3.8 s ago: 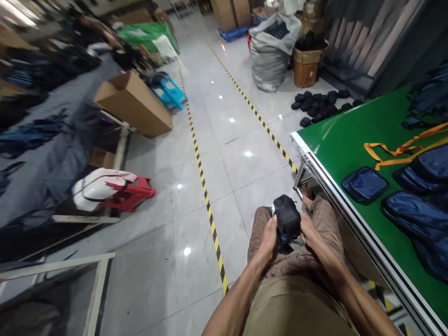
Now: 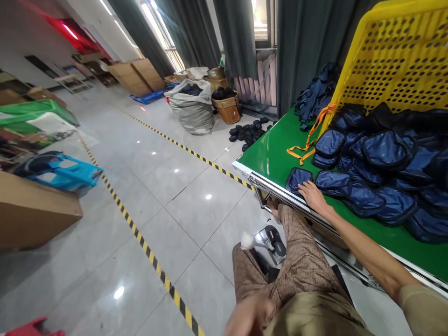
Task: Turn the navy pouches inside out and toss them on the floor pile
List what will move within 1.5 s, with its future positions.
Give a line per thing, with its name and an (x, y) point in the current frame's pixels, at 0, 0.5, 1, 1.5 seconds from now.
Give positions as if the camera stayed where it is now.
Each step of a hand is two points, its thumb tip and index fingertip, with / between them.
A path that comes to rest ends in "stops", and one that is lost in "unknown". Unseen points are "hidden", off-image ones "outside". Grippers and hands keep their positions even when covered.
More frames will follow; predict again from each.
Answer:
navy zip pouch: (299, 180) (286, 192) (286, 229) (278, 235)
right hand: (300, 191)/(297, 187) (303, 194)/(298, 196) (300, 218)/(294, 227) (289, 235)/(289, 235)

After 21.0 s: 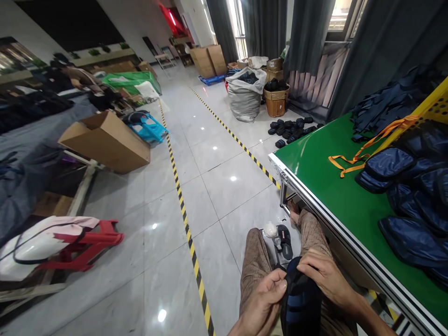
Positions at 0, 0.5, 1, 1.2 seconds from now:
navy zip pouch: (302, 299) (302, 296) stops
left hand: (284, 280)/(286, 286) (279, 268)/(276, 284) (277, 265)/(277, 277) (280, 265)/(280, 278)
right hand: (297, 265)/(298, 276) (311, 291)/(306, 286) (317, 255)/(319, 253) (311, 254)/(308, 264)

